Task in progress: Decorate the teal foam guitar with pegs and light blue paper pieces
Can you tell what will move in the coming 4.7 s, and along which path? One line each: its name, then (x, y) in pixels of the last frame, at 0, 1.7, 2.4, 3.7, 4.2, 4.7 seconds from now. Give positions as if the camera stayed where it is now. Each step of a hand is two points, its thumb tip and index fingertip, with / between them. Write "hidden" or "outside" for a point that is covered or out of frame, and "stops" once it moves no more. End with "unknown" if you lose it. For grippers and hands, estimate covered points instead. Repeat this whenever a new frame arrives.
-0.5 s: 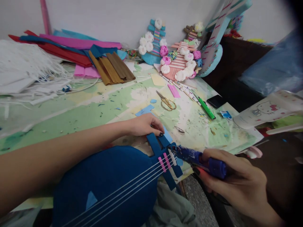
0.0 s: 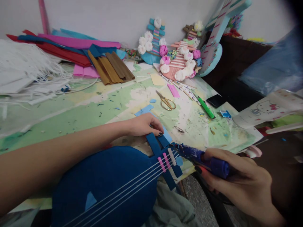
teal foam guitar: (113, 186) (111, 185) (115, 183) (156, 103) (137, 77) (136, 74)
blue hot glue gun: (203, 160) (227, 150) (225, 128) hidden hidden hidden
left hand: (160, 134)/(163, 135) (161, 135)/(162, 136) (161, 135)/(163, 136) outside/(117, 16) outside/(106, 0) unknown
right hand: (202, 169)/(203, 157) (225, 162)/(229, 141) (211, 149)/(213, 142) unknown

